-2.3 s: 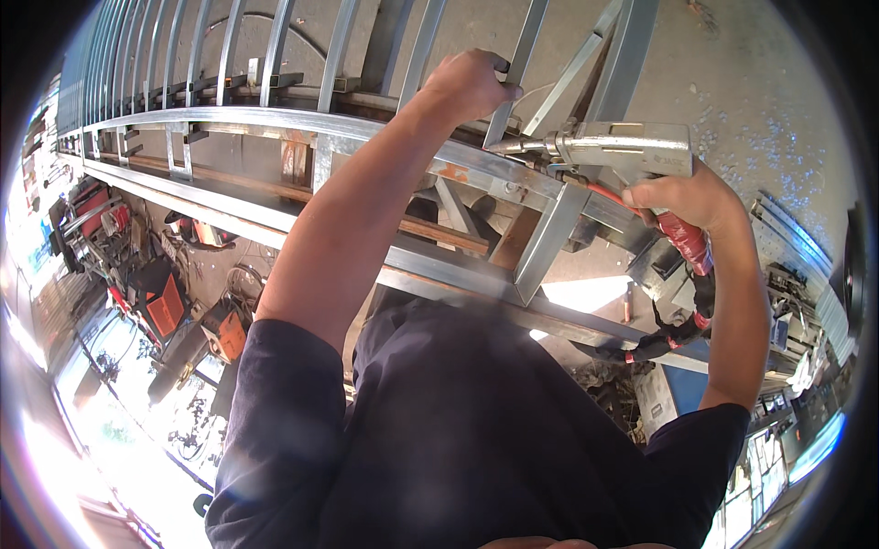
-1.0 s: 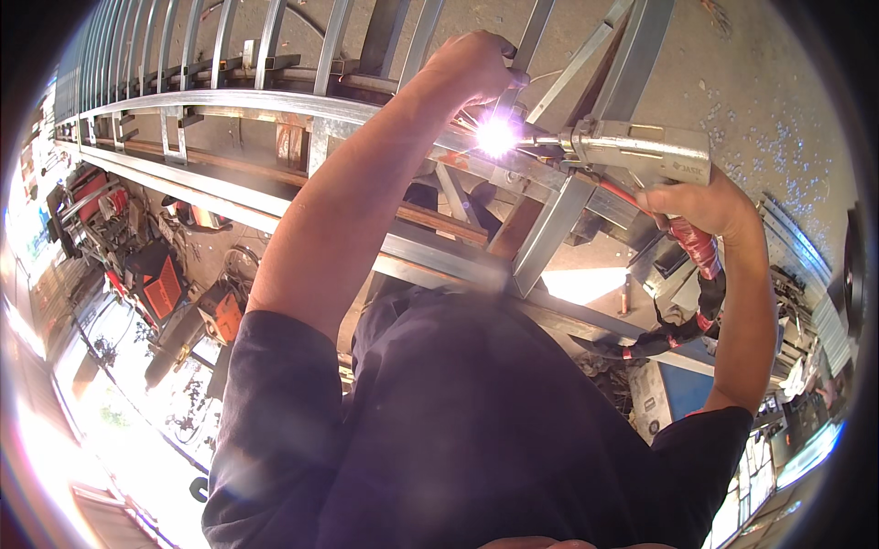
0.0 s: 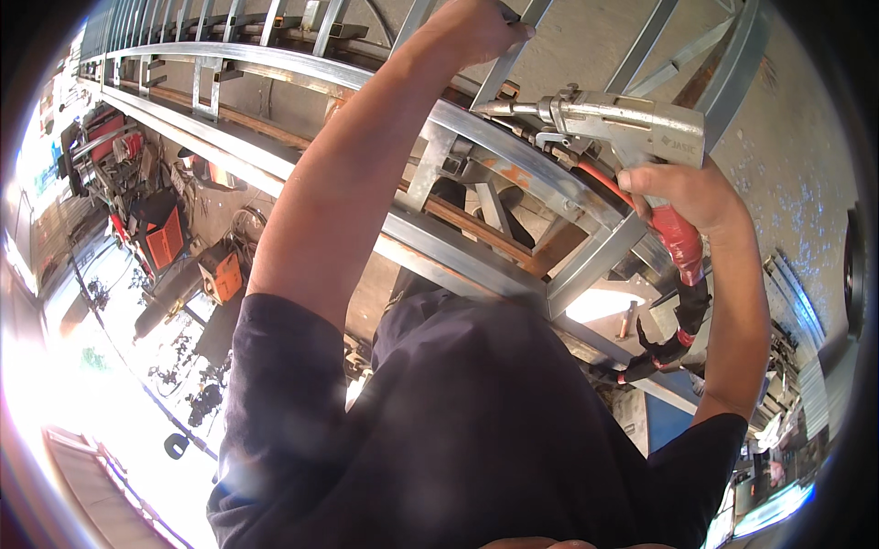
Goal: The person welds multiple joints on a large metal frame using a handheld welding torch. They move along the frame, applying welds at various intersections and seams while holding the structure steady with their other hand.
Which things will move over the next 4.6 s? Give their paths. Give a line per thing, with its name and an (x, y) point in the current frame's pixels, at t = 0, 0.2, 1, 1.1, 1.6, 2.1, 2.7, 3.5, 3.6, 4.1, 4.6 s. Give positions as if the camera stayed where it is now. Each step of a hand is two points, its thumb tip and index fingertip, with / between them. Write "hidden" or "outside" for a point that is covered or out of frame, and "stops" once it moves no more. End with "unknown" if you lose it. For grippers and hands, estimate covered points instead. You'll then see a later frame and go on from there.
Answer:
silver welding torch with red grip: (639, 130) (640, 132) (646, 138) (646, 138) (663, 147) (567, 63) (546, 58) (552, 60) (553, 61) (573, 62) (440, 1)
left hand: (530, 32)/(509, 31) (532, 34)/(511, 35) (528, 37)/(527, 31) (528, 37)/(526, 30) (533, 41)/(521, 31) outside (439, 3)/(448, 0) (454, 0)/outside (454, 0)/outside outside outside
right hand: (623, 177)/(615, 153) (624, 182)/(612, 154) (629, 185)/(623, 167) (630, 187)/(624, 168) (648, 197)/(641, 172) (550, 115)/(551, 110) (530, 114)/(533, 112) (539, 117)/(538, 107) (541, 118)/(540, 108) (557, 119)/(559, 101) (427, 51)/(439, 54)

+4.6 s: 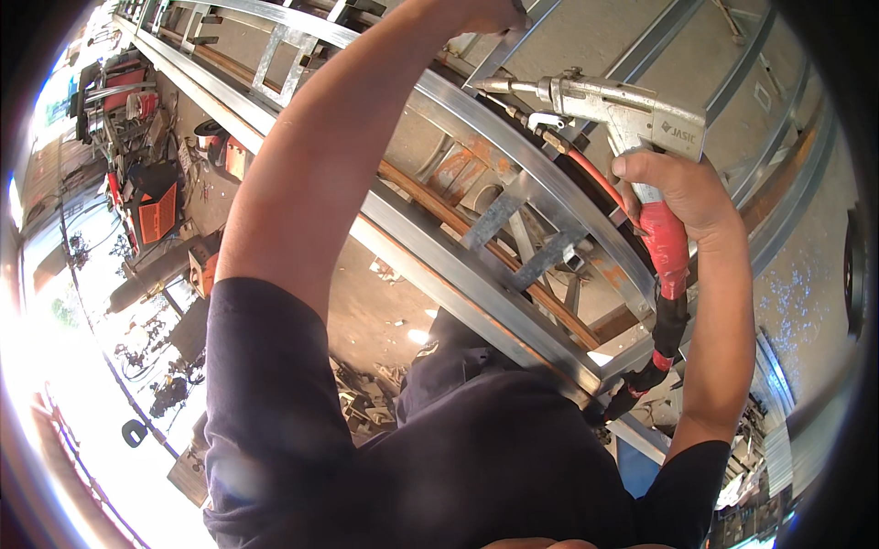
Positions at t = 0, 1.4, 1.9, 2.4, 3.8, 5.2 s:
left hand: (517, 24)/(507, 18) (511, 30)/(508, 27) (515, 33)/(510, 26) (522, 29)/(513, 18) (425, 250)/(390, 225) (426, 248)/(390, 224)

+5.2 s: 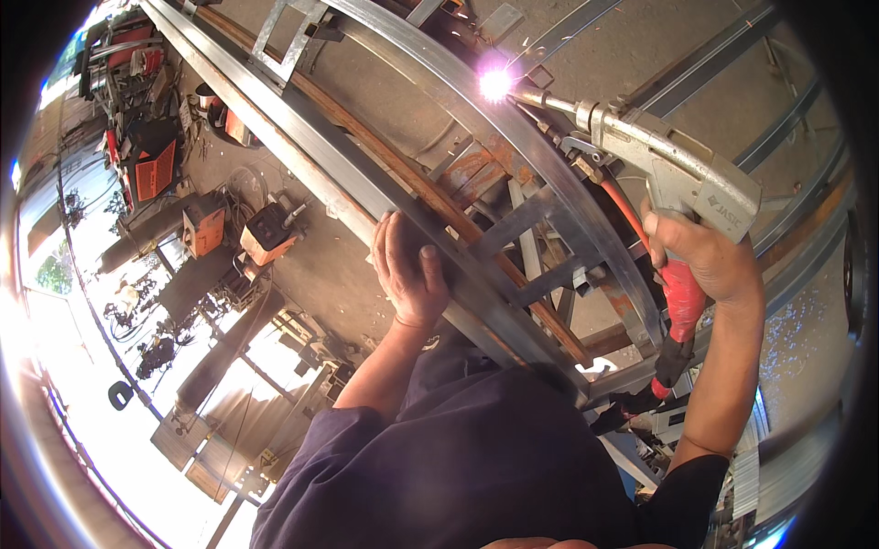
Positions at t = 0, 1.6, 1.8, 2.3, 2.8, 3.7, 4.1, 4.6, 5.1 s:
silver welding torch with red grip: (684, 170) (690, 181) (691, 185) (741, 354) (668, 479) hidden outside (597, 19) (609, 31)
right hand: (647, 220)/(643, 202) (656, 230)/(650, 204) (658, 234)/(654, 210) (728, 416)/(720, 334) (638, 501)/(638, 485) unknown

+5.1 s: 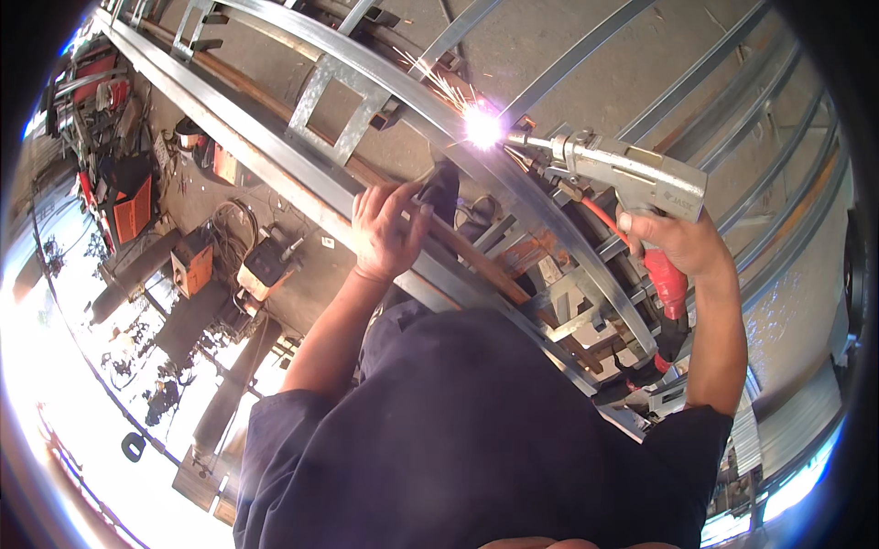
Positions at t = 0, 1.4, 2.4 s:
silver welding torch with red grip: (647, 178) (655, 197) (583, 95)
left hand: (431, 201)/(423, 178) (570, 58)/(541, 60) (483, 2)/(452, 17)
right hand: (623, 221)/(617, 193) (634, 241)/(629, 215) (553, 143)/(551, 119)

